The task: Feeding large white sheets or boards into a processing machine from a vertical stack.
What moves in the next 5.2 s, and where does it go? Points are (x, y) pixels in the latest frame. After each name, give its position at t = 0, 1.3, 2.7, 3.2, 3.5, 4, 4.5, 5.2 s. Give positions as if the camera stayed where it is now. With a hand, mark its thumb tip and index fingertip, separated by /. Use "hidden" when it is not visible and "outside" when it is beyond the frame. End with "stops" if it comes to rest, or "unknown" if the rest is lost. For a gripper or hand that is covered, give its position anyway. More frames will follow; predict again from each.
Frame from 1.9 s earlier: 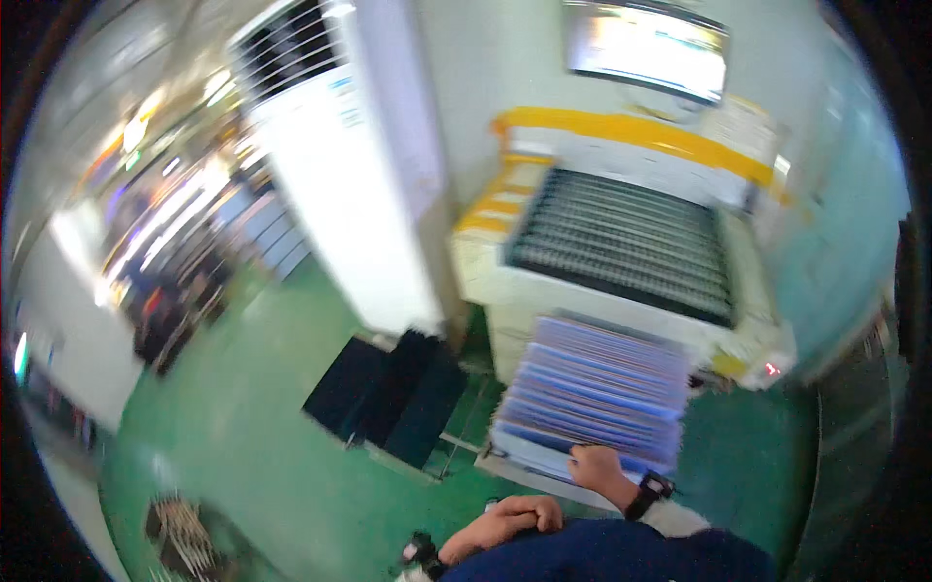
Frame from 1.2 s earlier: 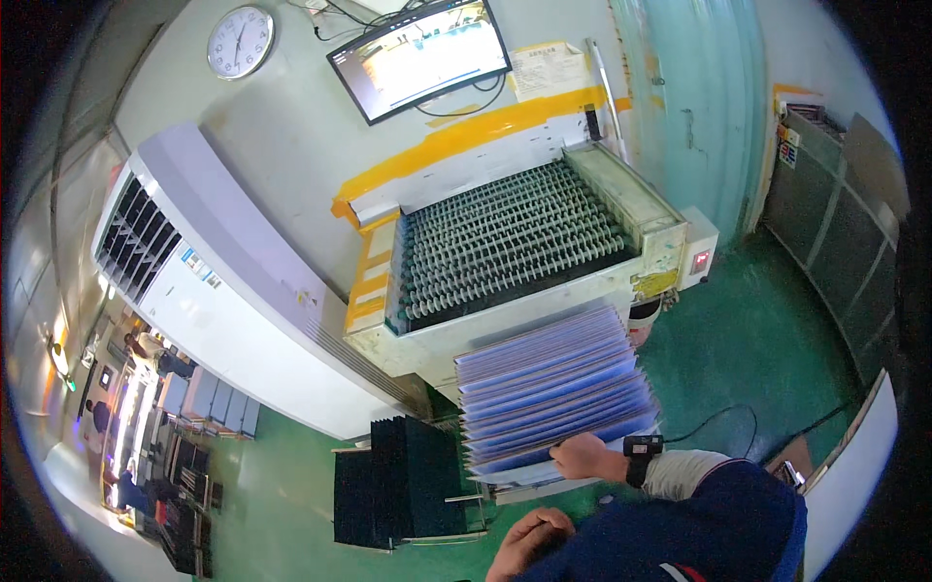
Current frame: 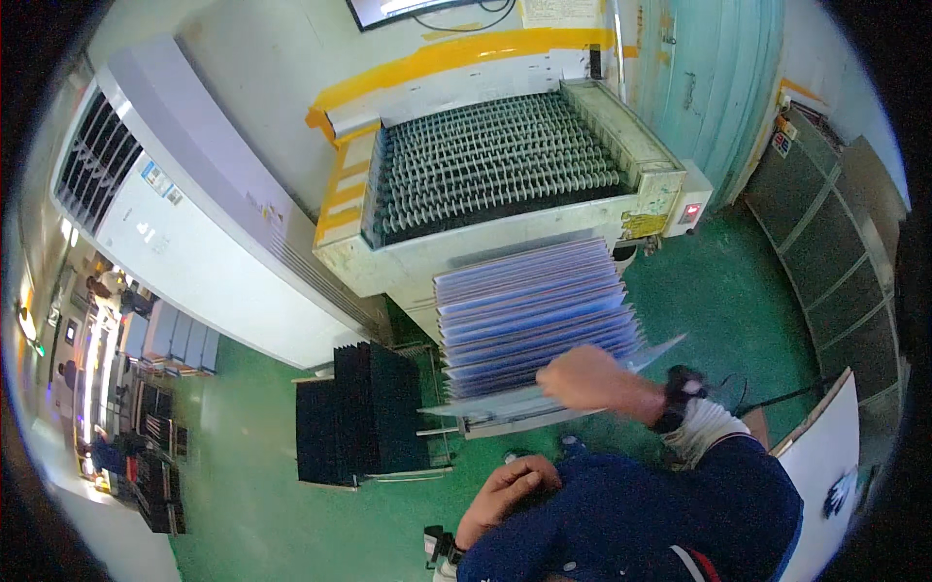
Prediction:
white copper-edged board: (553, 396) (509, 134) (666, 100) stops
left hand: (537, 474)/(550, 478) (546, 421)/(552, 423) (521, 352)/(522, 356) stops
right hand: (554, 392)/(559, 386) (511, 191)/(507, 200) (680, 241)/(680, 242) stops

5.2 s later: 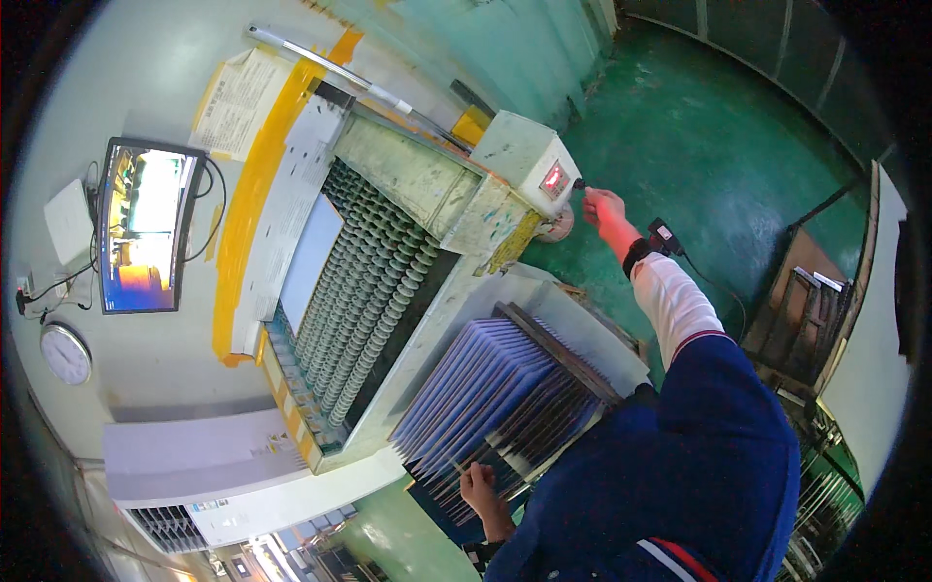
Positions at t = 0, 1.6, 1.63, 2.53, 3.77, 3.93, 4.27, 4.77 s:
white copper-edged board: hidden hidden hidden hidden (483, 530) (489, 525) (508, 503) (472, 541)
left hand: (474, 466)/(481, 469) (476, 465)/(481, 468) (476, 466)/(481, 468) (479, 469)/(485, 471) (543, 516)/(551, 516) (553, 517)/(561, 519) (566, 514)/(572, 514) (579, 512)/(587, 511)
right hand: (587, 189)/(589, 192) (580, 182)/(582, 185) (580, 181)/(582, 185) (574, 256)/(577, 260) (533, 509)/(514, 503) (526, 504)/(509, 496) (528, 487)/(525, 481) (474, 510)/(476, 506)

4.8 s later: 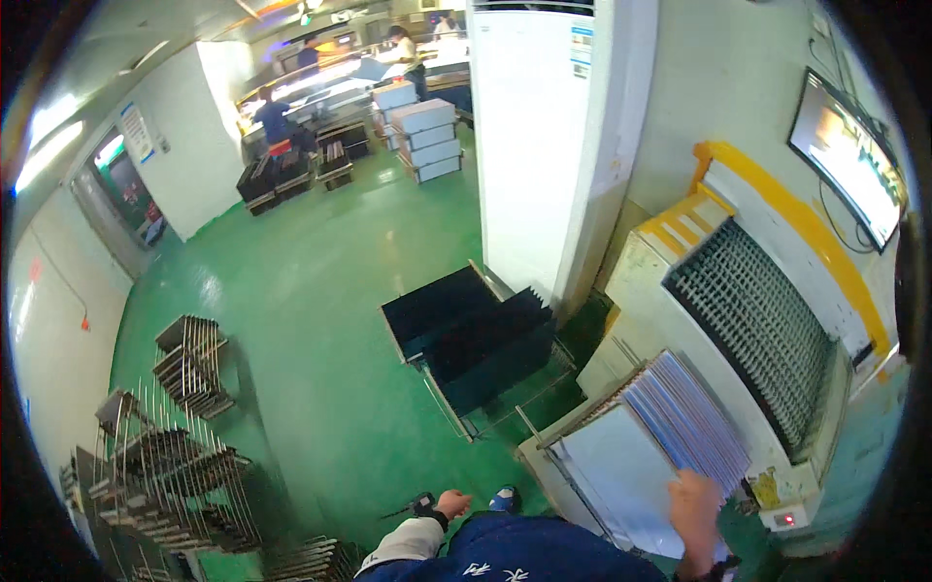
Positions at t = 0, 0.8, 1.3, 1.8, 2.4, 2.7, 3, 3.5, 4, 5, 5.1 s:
white copper-edged board: (629, 477) (785, 346) (786, 336) (786, 316) (785, 301) stops
white copper-edged board: hidden hidden hidden hidden hidden hidden hidden (637, 471) (600, 481) (624, 475) (631, 475)
left hand: (471, 497)/(467, 503) (485, 502)/(480, 508) (482, 509)/(475, 514) (480, 514)/(474, 520) (477, 523)/(468, 528) (477, 527)/(470, 530) (480, 523)/(475, 524) (486, 511)/(483, 511) (488, 504)/(486, 508) stops
right hand: (677, 487)/(685, 491) (767, 408)/(767, 408) (776, 371)/(769, 369) (772, 351)/(766, 351) (772, 351)/(781, 346) (764, 350)/(773, 343) (728, 392)/(731, 379) (632, 496)/(634, 478) (617, 494)/(625, 468) (675, 464)/(681, 462) (683, 463)/(690, 461)

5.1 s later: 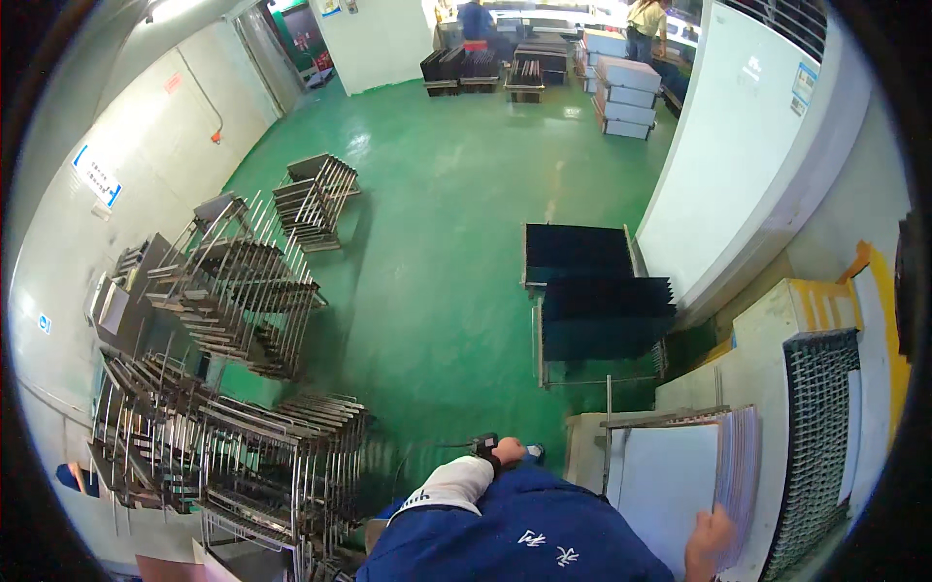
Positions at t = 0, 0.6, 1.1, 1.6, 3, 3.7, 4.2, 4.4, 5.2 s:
white copper-edged board: (668, 495) (790, 477) (797, 480) (809, 458) (846, 436) stops
white copper-edged board: hidden hidden hidden hidden (668, 500) (654, 493) (640, 493) (639, 488) (678, 511)

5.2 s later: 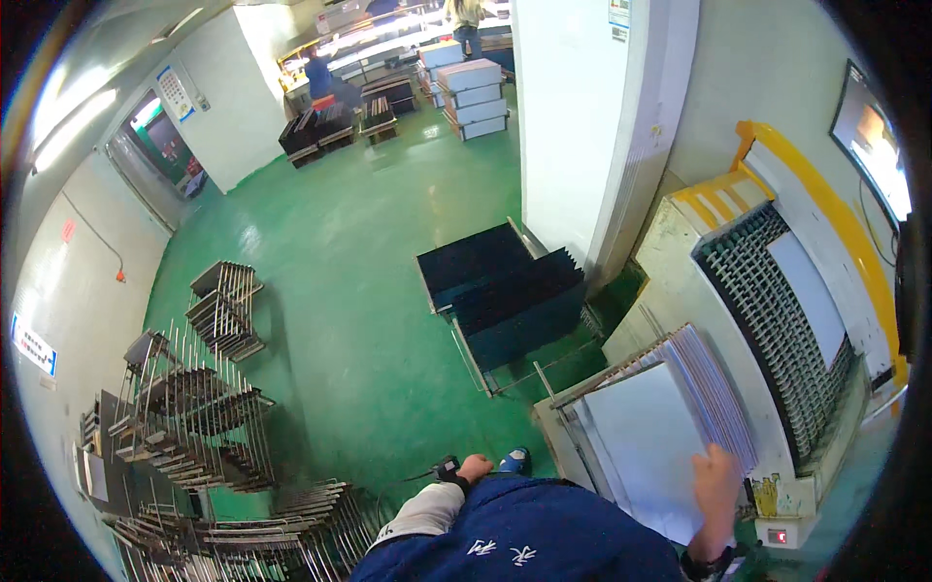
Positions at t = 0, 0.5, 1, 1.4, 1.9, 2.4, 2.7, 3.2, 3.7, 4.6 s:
white copper-edged board: (651, 454) (765, 358) (787, 363) (787, 341) (800, 329) (799, 325) (799, 324) (798, 312) stops
right hand: (701, 462)/(708, 462) (810, 458)/(807, 445) (771, 428)/(772, 428) (756, 397)/(745, 393) (763, 364)/(762, 361) unknown

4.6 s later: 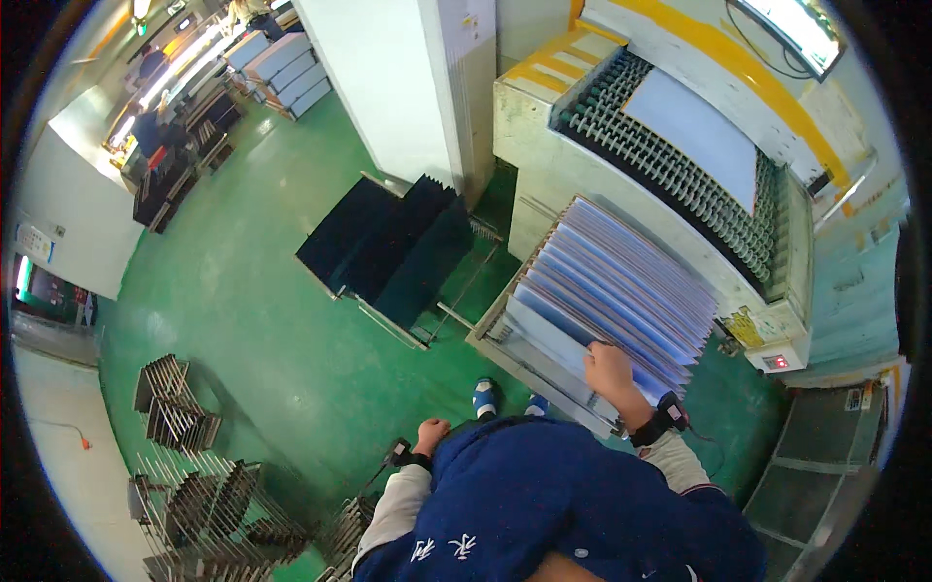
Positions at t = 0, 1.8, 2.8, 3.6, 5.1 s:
white copper-edged board: (572, 356) (726, 210) (689, 180) (694, 173) (698, 149)
left hand: (445, 422)/(444, 425) (461, 398)/(460, 397) (450, 409)/(449, 410) (451, 411)/(449, 414) (455, 418)/(455, 420)
right hand: (587, 358)/(593, 355) (774, 320)/(771, 304) (689, 239)/(672, 243) (691, 225)/(676, 228) (594, 352)/(596, 348)

